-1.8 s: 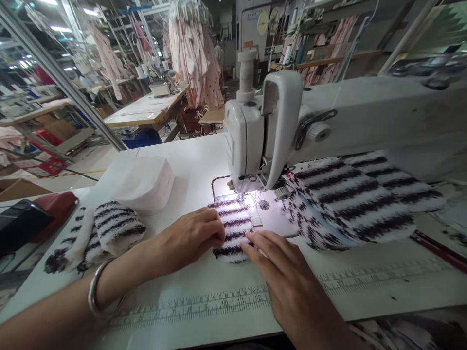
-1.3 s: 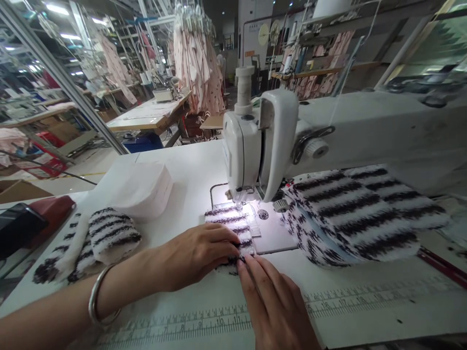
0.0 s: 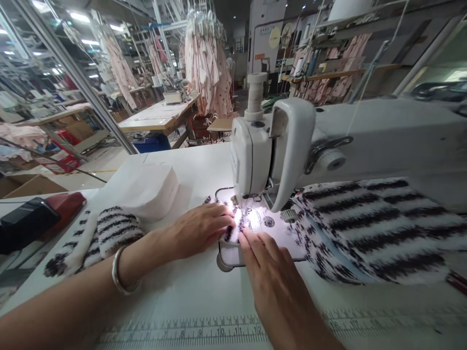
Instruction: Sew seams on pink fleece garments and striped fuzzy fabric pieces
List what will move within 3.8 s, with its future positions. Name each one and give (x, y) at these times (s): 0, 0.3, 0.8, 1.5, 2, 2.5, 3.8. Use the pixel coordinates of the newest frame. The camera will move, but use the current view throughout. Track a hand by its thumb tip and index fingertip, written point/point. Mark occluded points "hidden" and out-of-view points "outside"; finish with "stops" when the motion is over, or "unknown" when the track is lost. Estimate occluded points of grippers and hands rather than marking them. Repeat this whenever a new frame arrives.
black and white striped fuzzy piece: (228, 226) (231, 233) (229, 238) (240, 238) (234, 229) (231, 222) (218, 246)
left hand: (227, 228)/(238, 230) (233, 236)/(238, 230) (224, 234)/(241, 230) (240, 236)/(243, 221) (242, 257)/(242, 256) (245, 252)/(254, 245) (211, 251)/(221, 246)
right hand: (262, 265)/(237, 240) (277, 245)/(246, 235) (280, 255)/(246, 233) (280, 247)/(250, 238) (307, 288)/(262, 248) (281, 266)/(252, 241) (225, 271)/(231, 277)

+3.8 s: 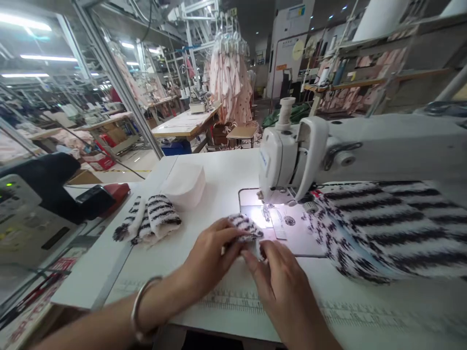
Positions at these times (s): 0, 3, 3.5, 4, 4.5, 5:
black and white striped fuzzy piece: (244, 233) (140, 218) stops
black and white striped fuzzy piece: (379, 226) (379, 226) (413, 222) (273, 293) (254, 258) (252, 259)
thin white lining piece: (182, 180) (184, 178) (270, 238) hidden hidden hidden
left hand: (239, 235)/(248, 233) (188, 173)/(188, 176) (347, 301)/(338, 294) (275, 261)/(277, 264) (247, 234)/(245, 234) (250, 236)/(246, 228)

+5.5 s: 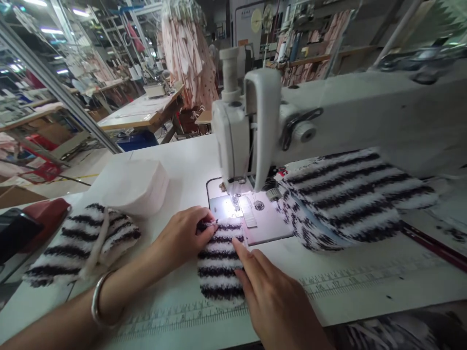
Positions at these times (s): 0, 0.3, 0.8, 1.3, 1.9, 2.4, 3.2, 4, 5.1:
black and white striped fuzzy piece: (221, 261) (224, 259) (231, 255) (232, 235) (231, 236) (229, 233) (218, 202) (221, 215) (226, 226)
left hand: (214, 226)/(211, 227) (216, 223)/(212, 227) (227, 247)/(242, 228) (226, 231)/(240, 214) (221, 248)/(222, 250) (230, 254)/(242, 252) (221, 219)/(232, 215) (216, 216)/(227, 216) (222, 230)/(236, 221)
right hand: (245, 267)/(233, 239) (252, 262)/(238, 234) (260, 257)/(239, 232) (258, 239)/(238, 217) (262, 235)/(245, 241) (263, 293)/(235, 262) (256, 243)/(230, 225) (259, 241)/(234, 224) (260, 234)/(235, 219)

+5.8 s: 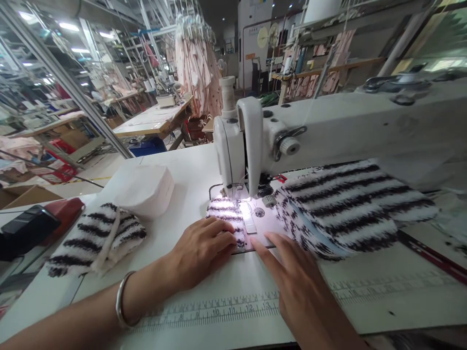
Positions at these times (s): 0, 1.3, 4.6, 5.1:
black and white striped fuzzy piece: (226, 222) (214, 192) (27, 227) (65, 232)
left hand: (234, 248)/(236, 246) (221, 213)/(228, 210) (35, 214)/(54, 205) (133, 193)/(136, 192)
right hand: (291, 271)/(252, 240) (273, 255)/(238, 229) unknown

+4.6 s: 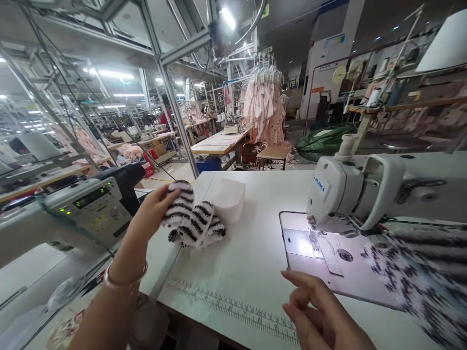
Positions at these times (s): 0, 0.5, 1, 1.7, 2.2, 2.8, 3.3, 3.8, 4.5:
black and white striped fuzzy piece: (180, 203) (185, 212) stops
black and white striped fuzzy piece: (431, 264) (431, 264) (395, 292) (355, 324) (305, 281) (305, 288) (307, 290) (315, 284) (315, 269)
thin white lining piece: (227, 193) (231, 196) (296, 290) hidden hidden hidden hidden hidden hidden
left hand: (188, 197)/(188, 194) (228, 199)/(228, 199) (304, 291)/(300, 290) (354, 298)/(353, 294) (304, 265)/(297, 261) (302, 256)/(296, 256) (306, 254)/(296, 251) (312, 271)/(328, 262) (306, 256)/(317, 254)

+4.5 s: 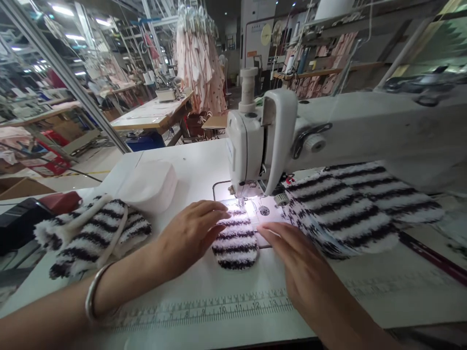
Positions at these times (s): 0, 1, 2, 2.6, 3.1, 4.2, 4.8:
black and white striped fuzzy piece: (236, 237) (228, 205) (231, 219) (231, 229) (238, 227) (228, 208) (221, 190)
left hand: (227, 229)/(237, 222) (227, 222)/(239, 222) (235, 224)/(238, 217) (227, 226)/(240, 220) (238, 230)/(242, 217) (240, 228)/(246, 225) (229, 212)/(233, 209)
right hand: (286, 257)/(253, 232) (265, 243)/(239, 226) (266, 232)/(242, 223) (276, 234)/(243, 222) (273, 230)/(248, 226) (275, 242)/(247, 226) (279, 249)/(245, 225)

